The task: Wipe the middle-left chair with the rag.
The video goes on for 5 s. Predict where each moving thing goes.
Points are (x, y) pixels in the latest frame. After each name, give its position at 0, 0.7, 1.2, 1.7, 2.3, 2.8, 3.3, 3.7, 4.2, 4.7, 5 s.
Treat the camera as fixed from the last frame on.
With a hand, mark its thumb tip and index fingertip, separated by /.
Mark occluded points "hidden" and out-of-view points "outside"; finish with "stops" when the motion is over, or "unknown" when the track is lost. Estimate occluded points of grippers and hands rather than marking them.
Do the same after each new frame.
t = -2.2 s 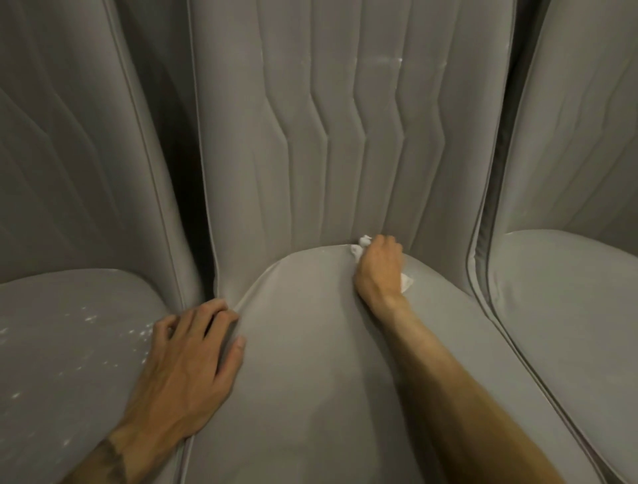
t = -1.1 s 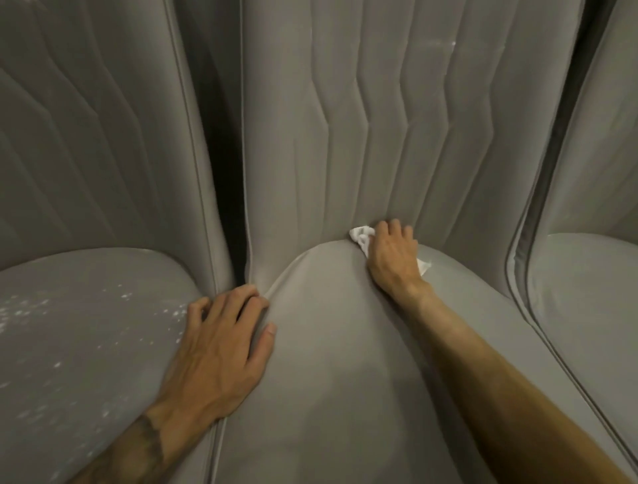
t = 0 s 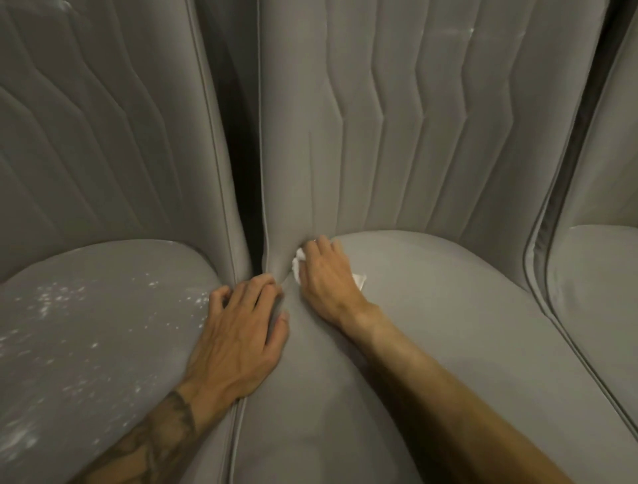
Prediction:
white rag: (298, 264) (336, 237) (280, 278) (319, 162) outside outside outside outside outside outside outside
left hand: (280, 315)/(277, 301) (276, 314)/(272, 309) (276, 312)/(271, 306) (289, 181)/(282, 151) (320, 9)/outside (320, 11)/outside (320, 14)/outside (323, 17)/outside stops
right hand: (297, 260)/(305, 261) (337, 229)/(346, 232) (286, 268)/(291, 266) (329, 155)/(330, 160) outside (476, 1)/outside outside outside outside outside outside

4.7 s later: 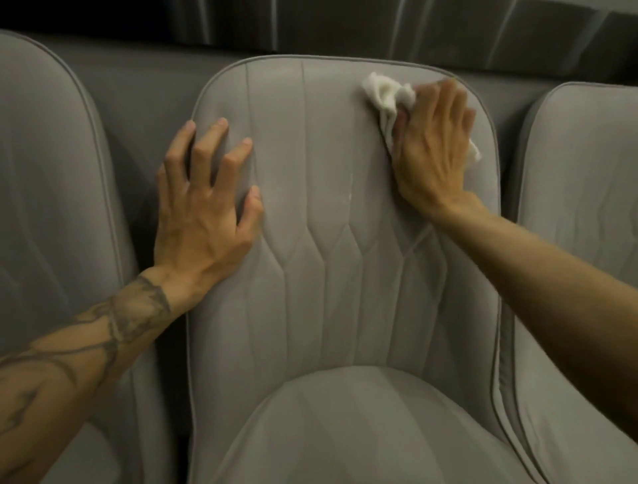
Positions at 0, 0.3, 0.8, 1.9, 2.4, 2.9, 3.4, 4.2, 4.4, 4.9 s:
white rag: (390, 100) (377, 139) (384, 146) (350, 289) (365, 243) (361, 258) (337, 330) (331, 157) (322, 153) (324, 113)
left hand: (249, 190)/(236, 141) (251, 189)/(239, 141) (249, 190)/(236, 143) (246, 187)/(234, 141) (246, 285)/(238, 242) (239, 304)/(232, 260) stops
right hand: (401, 108)/(413, 105) (390, 144)/(404, 142) (395, 156)/(408, 153) (358, 296)/(365, 286) (373, 254)/(382, 242) (373, 263)/(381, 254) (342, 333)/(348, 323) (338, 172)/(352, 171) (334, 161)/(348, 157) (340, 121)/(352, 126)

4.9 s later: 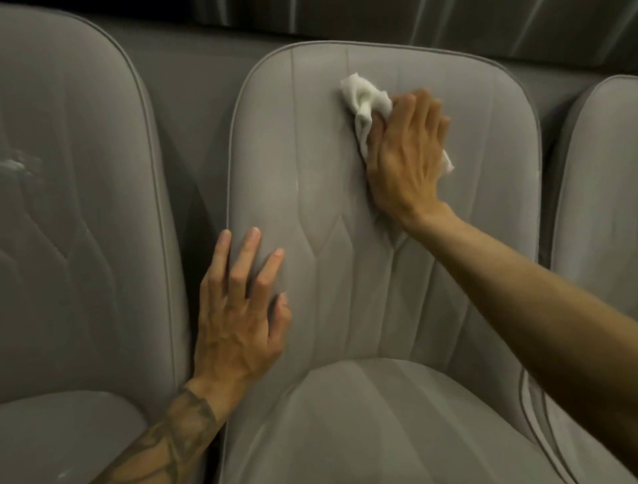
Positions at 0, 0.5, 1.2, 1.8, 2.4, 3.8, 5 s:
white rag: (366, 104) (376, 99) (341, 231) (351, 256) (328, 284) (267, 76) (232, 139)
left hand: (276, 289)/(272, 246) (276, 287)/(272, 245) (274, 288)/(270, 246) (275, 286)/(269, 245) (273, 283)/(268, 242) (273, 286)/(257, 239) (217, 285)/(214, 237)
right hand: (381, 112)/(392, 117) (390, 108)/(402, 110) (349, 234)/(358, 224) (357, 268)/(366, 262) (333, 286)/(339, 276) (279, 85)/(294, 84) (246, 144)/(260, 141)

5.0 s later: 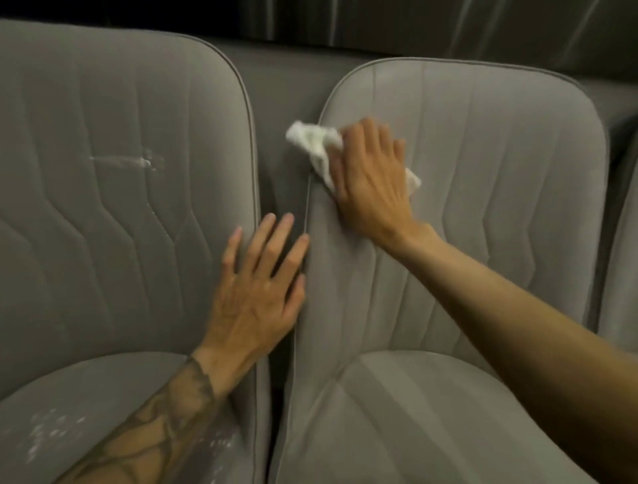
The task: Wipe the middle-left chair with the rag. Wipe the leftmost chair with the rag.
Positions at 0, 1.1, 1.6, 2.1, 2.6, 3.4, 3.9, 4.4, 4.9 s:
white rag: (319, 146) (313, 245) (312, 284) (323, 304) (298, 384) (204, 463) (183, 439) (181, 418) (154, 412)
left hand: (295, 272)/(296, 230) (268, 270)/(272, 223) (267, 271)/(271, 227) (267, 273)/(271, 230) (268, 272)/(270, 233) (139, 465)/(137, 406) outside outside outside
right hand: (332, 151)/(341, 148) (324, 256)/(331, 250) (320, 295)/(327, 288) (331, 308)/(334, 300) (307, 384)/(314, 382) (216, 462)/(226, 435) (186, 438)/(207, 427) (168, 424)/(200, 415) (144, 422)/(172, 416)

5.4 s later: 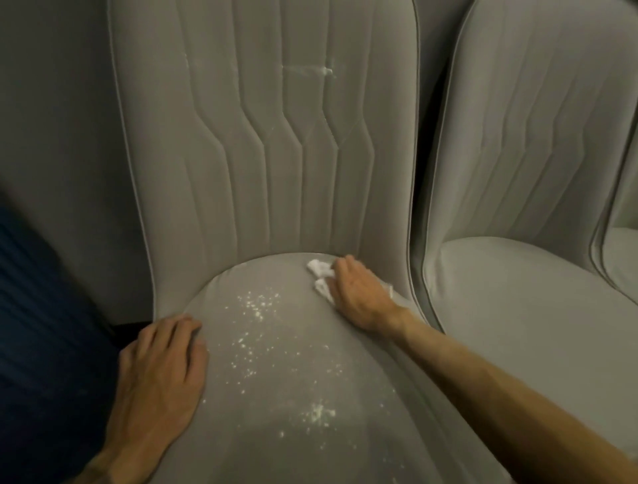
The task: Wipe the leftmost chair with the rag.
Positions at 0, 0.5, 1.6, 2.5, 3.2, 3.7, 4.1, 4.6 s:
white rag: (323, 275) (312, 270) (254, 285) (219, 318) (332, 300) (337, 337) (343, 353) (372, 353)
left hand: (196, 340)/(201, 334) (194, 341)/(200, 335) (189, 344)/(197, 337) (183, 348)/(193, 329) (186, 351)/(198, 336) stops
right hand: (322, 280)/(336, 275) (315, 268)/(327, 266) (249, 280)/(259, 276) (212, 325)/(224, 314) (326, 301)/(336, 294) (335, 340)/(338, 339) (340, 355)/(346, 361) (368, 356)/(376, 350)

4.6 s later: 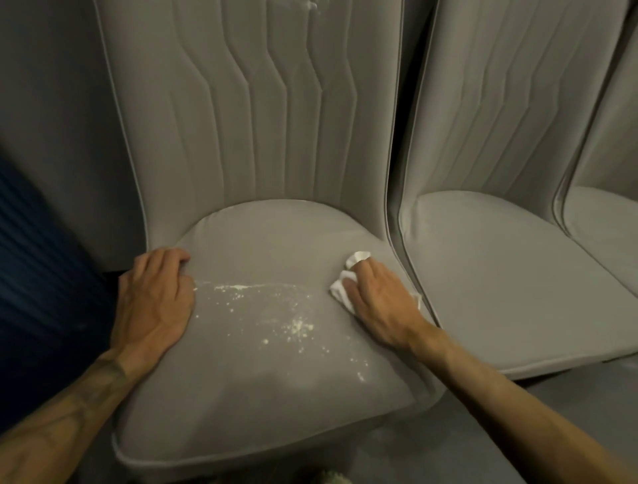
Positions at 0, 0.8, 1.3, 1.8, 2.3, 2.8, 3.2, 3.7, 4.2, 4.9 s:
white rag: (346, 281) (370, 304) (344, 336) (264, 358) (260, 324) (291, 273) (264, 293) (277, 263) (256, 250) (154, 322)
left hand: (182, 277)/(189, 268) (183, 276)/(187, 270) (184, 276)/(187, 268) (181, 276)/(184, 268) (136, 303)/(133, 294) (126, 335)/(126, 331) (127, 330)/(131, 330) (122, 333)/(129, 330) (122, 333)/(129, 330) (127, 337)/(134, 327)
right hand: (342, 282)/(350, 280) (365, 303)/(376, 297) (353, 329)/(361, 334) (265, 354)/(279, 358) (259, 318)/(277, 315) (293, 269)/(304, 271) (263, 290)/(275, 282) (278, 261)/(289, 256) (260, 241)/(272, 246) (152, 310)/(170, 310)

